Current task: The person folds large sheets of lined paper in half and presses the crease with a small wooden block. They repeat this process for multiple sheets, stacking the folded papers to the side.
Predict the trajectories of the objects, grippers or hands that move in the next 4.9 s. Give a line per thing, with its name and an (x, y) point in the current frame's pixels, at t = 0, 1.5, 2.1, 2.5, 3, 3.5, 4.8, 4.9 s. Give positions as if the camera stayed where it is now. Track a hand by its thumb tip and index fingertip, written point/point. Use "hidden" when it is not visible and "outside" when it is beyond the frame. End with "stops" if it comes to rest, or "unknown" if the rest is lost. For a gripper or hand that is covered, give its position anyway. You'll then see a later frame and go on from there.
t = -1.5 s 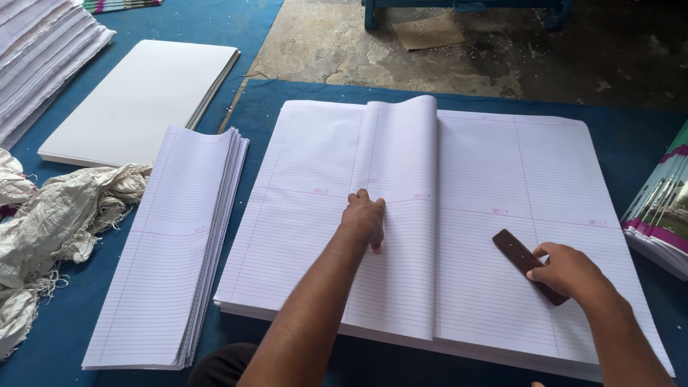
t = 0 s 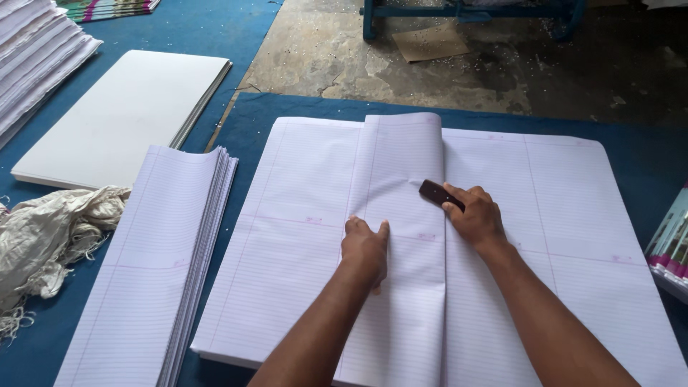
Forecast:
small dark wooden block: (443, 197) (447, 147) (452, 201) (444, 239) (442, 289) (441, 353) (666, 305) (685, 318)
left hand: (372, 293)/(385, 220) (369, 282)/(382, 224) (371, 279)/(382, 236) (362, 271)/(378, 244) (362, 264)/(374, 240) (362, 268)/(372, 241) stops
right hand: (444, 207)/(447, 187) (447, 157)/(452, 141) (451, 208)/(452, 189) (443, 244)/(441, 224) (441, 292)/(437, 267) (444, 356)/(425, 328) (661, 305)/(663, 294) (683, 315)/outside

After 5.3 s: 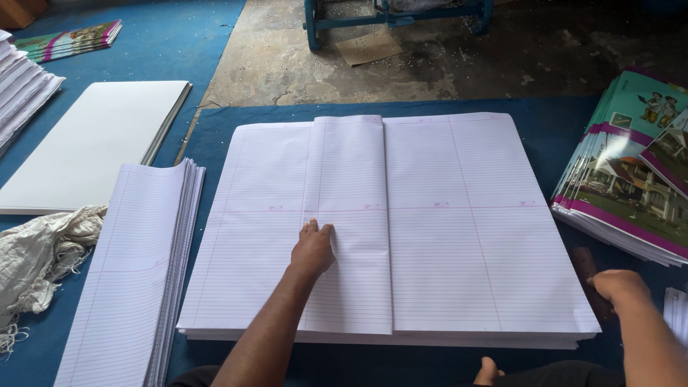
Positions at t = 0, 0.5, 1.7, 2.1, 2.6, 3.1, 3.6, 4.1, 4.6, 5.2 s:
bundle of lined paper sheets: (348, 215) (348, 213) (372, 190) (403, 205) (388, 220) (344, 214) (211, 224) (125, 268) (126, 284) (128, 284)
left hand: (321, 251)/(330, 223) (339, 249)/(350, 227) (384, 200)/(381, 174) (376, 191)/(373, 167) (360, 243)/(347, 231) (310, 229)/(294, 205) (168, 246)/(156, 218) (79, 300)/(65, 275) (83, 315)/(69, 292) (80, 322)/(63, 311)
right hand: (589, 275)/(596, 276) (547, 233)/(554, 231) (445, 244)/(447, 239) (445, 221)/(434, 232) (413, 260)/(420, 254) (353, 252)/(366, 239) (209, 268)/(226, 258) (117, 316)/(142, 296) (121, 332)/(145, 315) (124, 335)/(151, 293)

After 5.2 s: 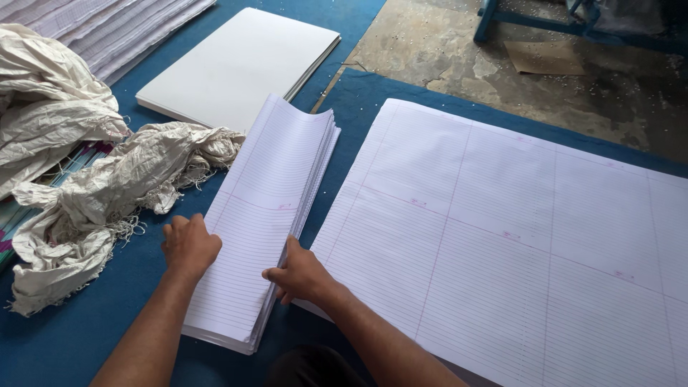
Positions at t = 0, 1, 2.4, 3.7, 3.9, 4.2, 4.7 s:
bundle of lined paper sheets: (256, 217) (282, 196) (282, 196) (282, 196) (282, 196) (282, 196) hidden
bundle of lined paper sheets: (543, 252) (543, 252) (543, 252) (549, 255) (554, 256) (564, 260) (557, 256)
left hand: (214, 237)/(201, 220) (438, 277)/(438, 264) outside outside outside outside outside
right hand: (267, 271)/(289, 238) (483, 308)/(484, 293) outside outside outside outside outside

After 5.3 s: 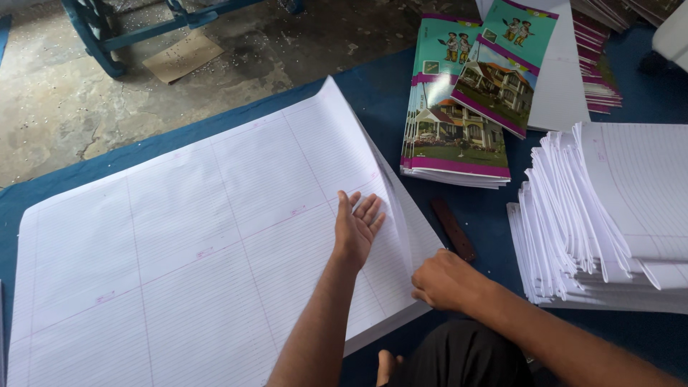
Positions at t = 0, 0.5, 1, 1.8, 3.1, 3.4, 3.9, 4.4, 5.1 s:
left hand: (341, 196)/(359, 196) (314, 184)/(339, 184) (312, 188)/(339, 186) (360, 181)/(346, 180) (363, 184)/(371, 186) (370, 186)/(366, 184) (369, 187)/(364, 184) (369, 195)/(352, 179) (368, 188)/(370, 187)
right hand: (412, 297)/(427, 290) (430, 291)/(454, 292) stops

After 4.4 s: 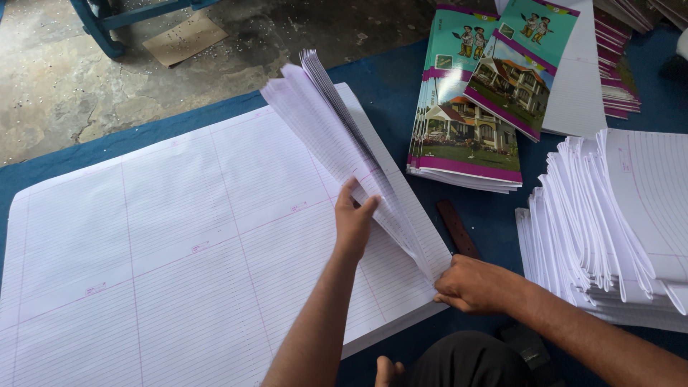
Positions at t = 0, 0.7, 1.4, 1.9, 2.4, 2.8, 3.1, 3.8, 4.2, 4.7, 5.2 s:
bundle of lined paper sheets: (239, 236) (237, 237) (237, 236) (236, 234) (237, 234) (234, 235) (230, 234) (262, 232) (213, 246) (165, 263) (141, 274)
left hand: (375, 197)/(357, 179) (374, 190)/(376, 188) (364, 191)/(368, 201) (355, 185)/(342, 180) (362, 188)/(364, 185) (385, 180)/(381, 194) (365, 178)/(361, 186) (256, 217)/(255, 221) (174, 261)/(173, 264) (99, 293)/(95, 296) (34, 314)/(30, 320)
right hand: (434, 305)/(462, 307) (433, 305)/(460, 306) (422, 284)/(458, 275) (394, 210)/(410, 208) (414, 217)/(417, 213) (404, 208)/(408, 210) (372, 222)/(382, 222) (323, 240)/(336, 224) (273, 256)/(294, 218) (233, 271)/(247, 224) (214, 276)/(225, 226)

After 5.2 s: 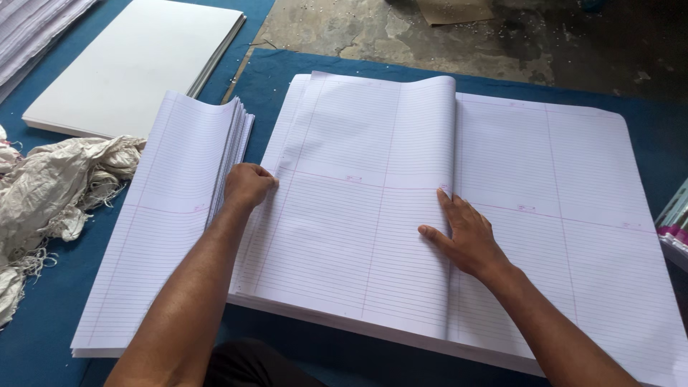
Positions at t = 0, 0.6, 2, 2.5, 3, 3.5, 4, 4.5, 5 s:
small dark wooden block: (682, 326) (682, 326) (682, 326) (682, 326) (682, 326) (672, 323) (656, 261) (447, 212) (433, 246)
bundle of lined paper sheets: (360, 193) (348, 193) (354, 194) (350, 191) (342, 191) stops
left hand: (278, 181)/(272, 184) (261, 181)/(256, 183) (293, 188)/(267, 188) (303, 188)/(329, 172) (341, 222)/(321, 178) (336, 221)/(335, 171) (334, 219)/(343, 174) stops
right hand: (420, 228)/(441, 191) (406, 229)/(426, 191) (411, 211)/(441, 183) (538, 236)/(541, 230) (652, 300)/(664, 296) (666, 333)/(683, 325) (662, 285)/(662, 264) (454, 223)/(436, 197) (440, 261)/(425, 235)

